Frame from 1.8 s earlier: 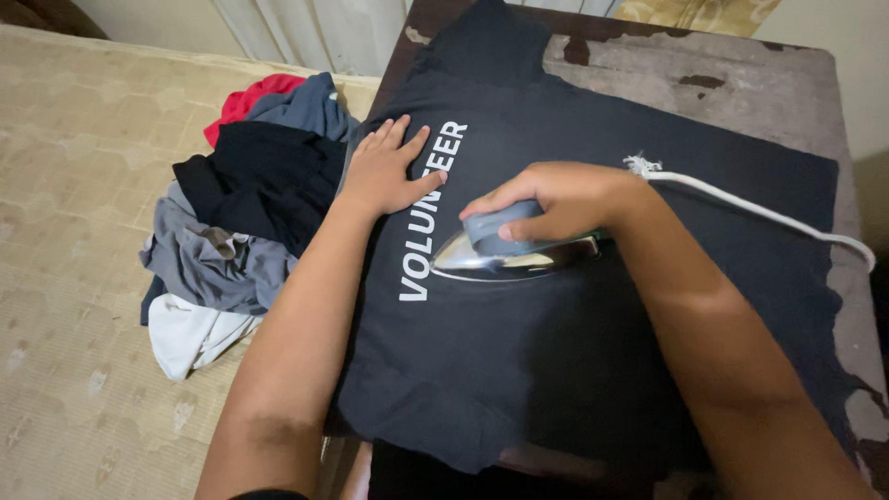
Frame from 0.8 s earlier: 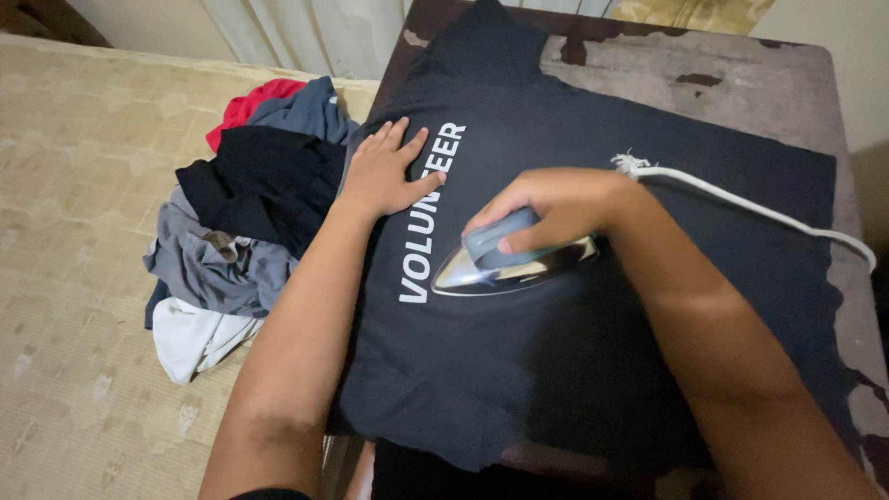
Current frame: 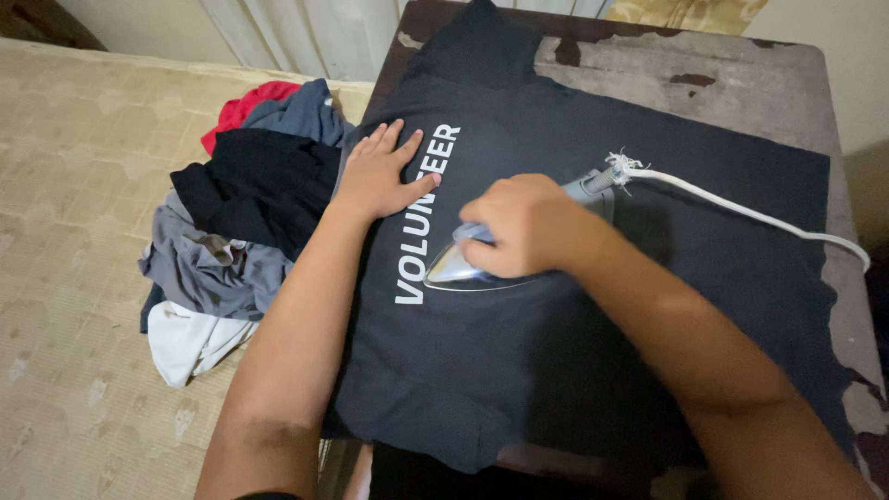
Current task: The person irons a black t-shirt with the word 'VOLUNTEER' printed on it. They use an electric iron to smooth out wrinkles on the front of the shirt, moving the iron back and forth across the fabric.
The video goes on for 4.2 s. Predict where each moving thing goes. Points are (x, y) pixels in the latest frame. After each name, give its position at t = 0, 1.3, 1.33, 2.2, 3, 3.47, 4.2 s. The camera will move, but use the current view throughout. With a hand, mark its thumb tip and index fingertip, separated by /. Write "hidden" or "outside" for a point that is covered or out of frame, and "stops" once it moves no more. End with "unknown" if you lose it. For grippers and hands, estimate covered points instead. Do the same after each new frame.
grey-blue electric iron: (521, 243) (531, 189) (531, 189) (531, 187) (535, 187) (536, 189) (532, 199)
left hand: (436, 183)/(417, 132) (437, 183)/(417, 134) (436, 183)/(417, 134) (431, 178)/(416, 134) (413, 162)/(416, 132) stops
right hand: (463, 252)/(475, 236) (460, 185)/(474, 181) (460, 185)/(474, 181) (464, 187)/(475, 180) (468, 186)/(477, 181) (467, 191)/(477, 189) (463, 202)/(473, 199)

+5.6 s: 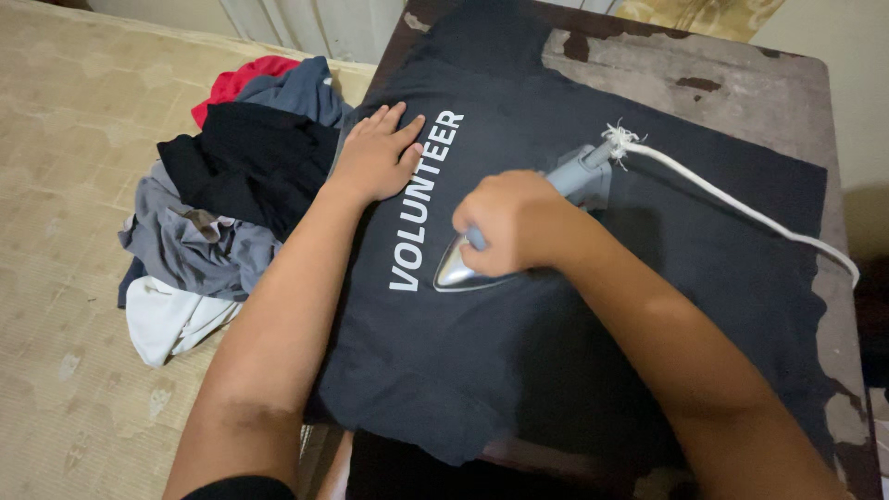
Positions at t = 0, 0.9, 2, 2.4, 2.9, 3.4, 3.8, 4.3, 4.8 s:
grey-blue electric iron: (525, 226) (522, 233) (503, 271) (490, 297) (524, 320) (501, 307) (466, 307) (453, 298) (444, 297)
left hand: (418, 149)/(421, 118) (418, 148)/(421, 116) (418, 149)/(421, 119) (418, 148)/(421, 115) (362, 314)/(349, 261) (365, 336)/(341, 261) (360, 346)/(335, 263) (352, 352)/(335, 262) (351, 358)/(332, 262)
right hand: (469, 244)/(469, 233) (462, 249)/(466, 240) (434, 294)/(445, 287) (473, 332)/(464, 291) (506, 335)/(488, 288) (474, 318)/(461, 271) (433, 315)/(421, 265) (414, 311)/(399, 259) (399, 299)/(384, 251)

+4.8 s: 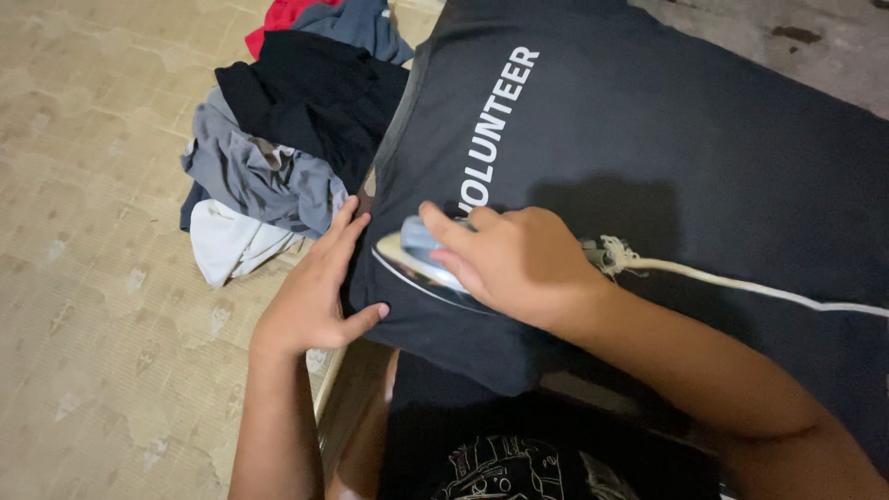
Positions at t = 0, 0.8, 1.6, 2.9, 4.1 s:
grey-blue electric iron: (483, 264) (484, 251) (482, 240) (520, 111) (528, 104)
left hand: (381, 314)/(364, 217) (381, 316)/(363, 221) (378, 319)/(361, 222) (395, 266)/(358, 194) (402, 128)/(420, 100)
right hand: (436, 262)/(422, 211) (439, 233)/(429, 184) (438, 234)/(419, 185) (492, 67)/(495, 41) (484, 49)/(510, 57)

